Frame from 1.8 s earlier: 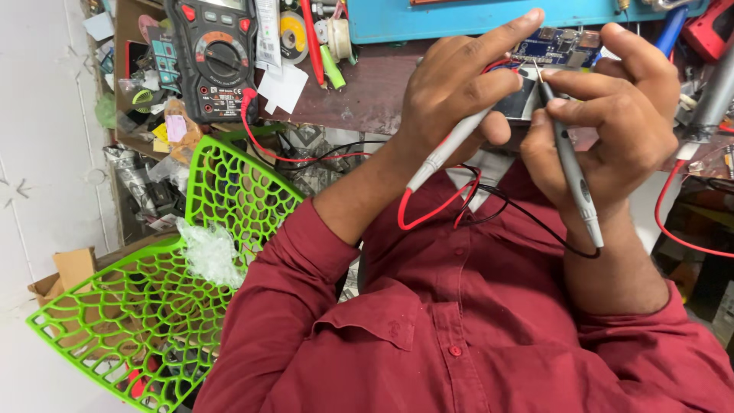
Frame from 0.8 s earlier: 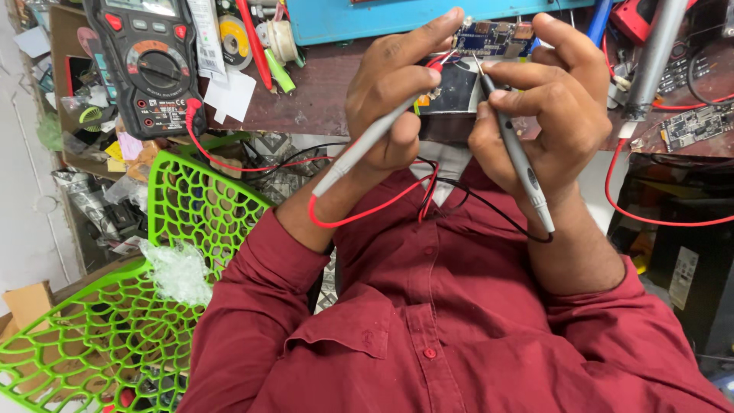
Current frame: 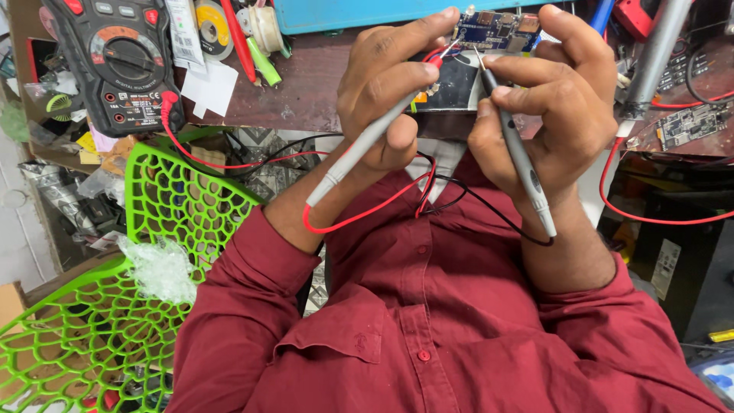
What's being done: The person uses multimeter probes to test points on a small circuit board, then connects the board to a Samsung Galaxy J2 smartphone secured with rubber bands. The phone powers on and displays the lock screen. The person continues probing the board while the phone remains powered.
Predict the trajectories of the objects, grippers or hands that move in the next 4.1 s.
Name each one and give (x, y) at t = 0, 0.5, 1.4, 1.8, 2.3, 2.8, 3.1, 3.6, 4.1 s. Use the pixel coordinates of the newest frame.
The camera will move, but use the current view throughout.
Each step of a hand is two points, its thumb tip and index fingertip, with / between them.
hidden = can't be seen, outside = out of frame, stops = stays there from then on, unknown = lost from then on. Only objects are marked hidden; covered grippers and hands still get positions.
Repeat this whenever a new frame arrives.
grey multimeter probe with red tip and lead: (365, 140) (364, 137) (367, 140) (369, 136) (377, 129) (378, 129) (377, 127) (375, 130) (382, 132)
left hand: (405, 134)/(430, 65) (406, 124)/(430, 69) (413, 122)/(430, 74) (414, 120)/(431, 72) (423, 115)/(435, 67) (425, 117)/(437, 68) (423, 117)/(436, 65) (420, 115)/(433, 67) (428, 124)/(438, 64)

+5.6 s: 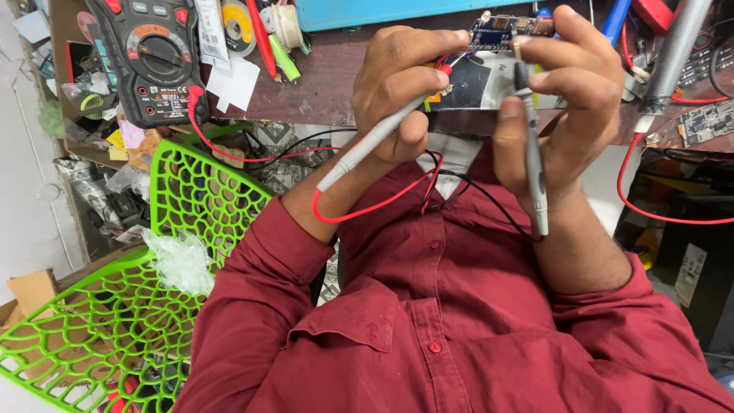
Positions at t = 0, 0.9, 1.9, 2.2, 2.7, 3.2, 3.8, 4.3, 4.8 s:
grey multimeter probe with red tip and lead: (377, 134) (385, 135) (392, 130) (394, 130) (387, 134) stops
left hand: (420, 130)/(441, 77) (434, 125)/(446, 72) stops
right hand: (511, 92)/(547, 75) (490, 100)/(511, 86) (492, 92)/(513, 83) (493, 90)/(514, 85) (488, 95)/(508, 87) stops

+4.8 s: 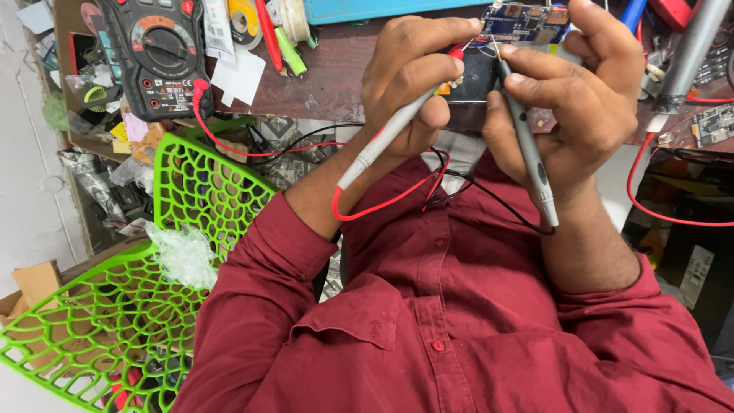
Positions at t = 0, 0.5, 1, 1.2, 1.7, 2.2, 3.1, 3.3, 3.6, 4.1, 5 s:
grey multimeter probe with red tip and lead: (392, 128) (395, 137) (406, 135) (406, 135) (407, 136) (408, 135) (415, 131) stops
left hand: (443, 118)/(455, 64) (440, 140)/(464, 66) (459, 136)/(470, 64) (460, 137)/(471, 65) (463, 141)/(475, 68) (464, 135)/(472, 67) (475, 131)/(480, 65) stops
right hand: (498, 88)/(516, 82) (507, 95)/(534, 84) (501, 94)/(528, 85) (499, 91)/(525, 85) (498, 92)/(524, 87) (499, 91)/(521, 85) (504, 85)/(525, 85) stops

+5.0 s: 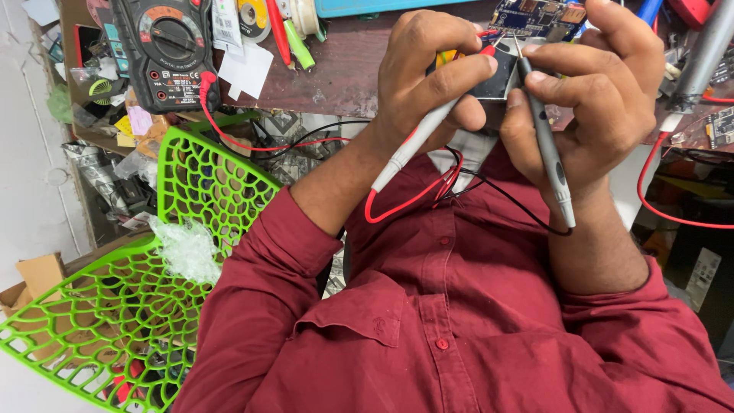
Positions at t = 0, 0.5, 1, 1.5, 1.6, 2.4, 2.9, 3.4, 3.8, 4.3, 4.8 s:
left hand: (485, 129)/(492, 62) (486, 130)/(491, 63) (482, 130)/(489, 63) (479, 133)/(486, 63) (479, 133)/(486, 63) (487, 132)/(492, 61) (482, 134)/(488, 65) (479, 144)/(493, 68) (494, 140)/(500, 66) (499, 135)/(499, 65) (506, 127)/(504, 62)
right hand: (516, 83)/(538, 83) (513, 86)/(536, 83) (512, 87)/(538, 81) (509, 87)/(532, 81) (509, 86)/(534, 80) (515, 79)/(540, 81) (516, 87)/(540, 81) (522, 91)/(549, 86) (522, 87)/(551, 84) (522, 84)/(555, 84) (525, 80)/(557, 83)

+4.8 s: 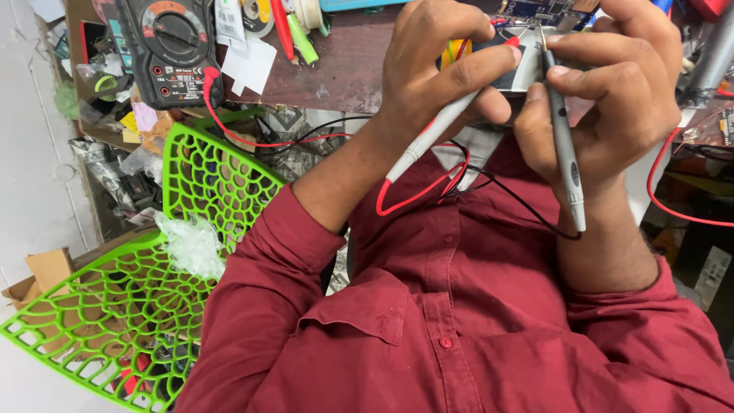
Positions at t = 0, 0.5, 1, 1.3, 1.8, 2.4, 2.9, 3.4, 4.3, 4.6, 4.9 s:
grey multimeter probe with red tip and lead: (442, 120) (438, 125) (438, 124) (440, 122) (441, 122) (439, 122) (439, 122) (419, 129) (426, 127) stops
left hand: (513, 124)/(512, 56) (509, 127)/(508, 60) (507, 126)/(507, 57) (511, 124)/(511, 53) (513, 121)/(512, 56) (509, 124)/(510, 56) (510, 125)/(510, 58) (475, 130)/(487, 58) (488, 122)/(493, 53) stops

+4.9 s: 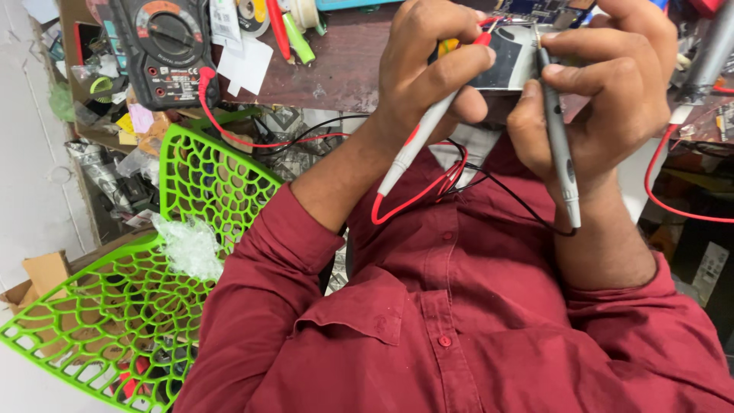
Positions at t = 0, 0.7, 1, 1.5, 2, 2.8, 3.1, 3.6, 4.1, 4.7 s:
grey multimeter probe with red tip and lead: (425, 124) (421, 130) (426, 127) (423, 130) (416, 133) (422, 131) (424, 130) (422, 131) (411, 136) (383, 129)
grey multimeter probe with black tip and lead: (560, 137) (556, 138) (560, 135) (547, 130) (544, 130) (542, 128) (542, 127) (540, 130) (567, 153) (590, 148)
small blue circuit board: (545, 9) (542, 11) (544, 9) (543, 11) (539, 12) (544, 11) (544, 11) (540, 14) (539, 13) (519, 64)
left hand: (484, 122)/(489, 53) (480, 127)/(485, 54) (485, 125)/(491, 52) (485, 126)/(487, 55) (476, 129)/(481, 58) (482, 126)/(484, 54) (486, 126)/(487, 54) (483, 127)/(483, 56) (471, 132)/(478, 64) (420, 124)/(441, 47)
right hand: (529, 73)/(562, 76) (529, 76)/(564, 76) (532, 75)/(565, 75) (512, 76)/(541, 70) (507, 85)/(531, 67) (508, 75)/(532, 65) (508, 76)/(535, 67) (503, 78)/(531, 71) (527, 95)/(569, 76) (541, 81)/(567, 111)

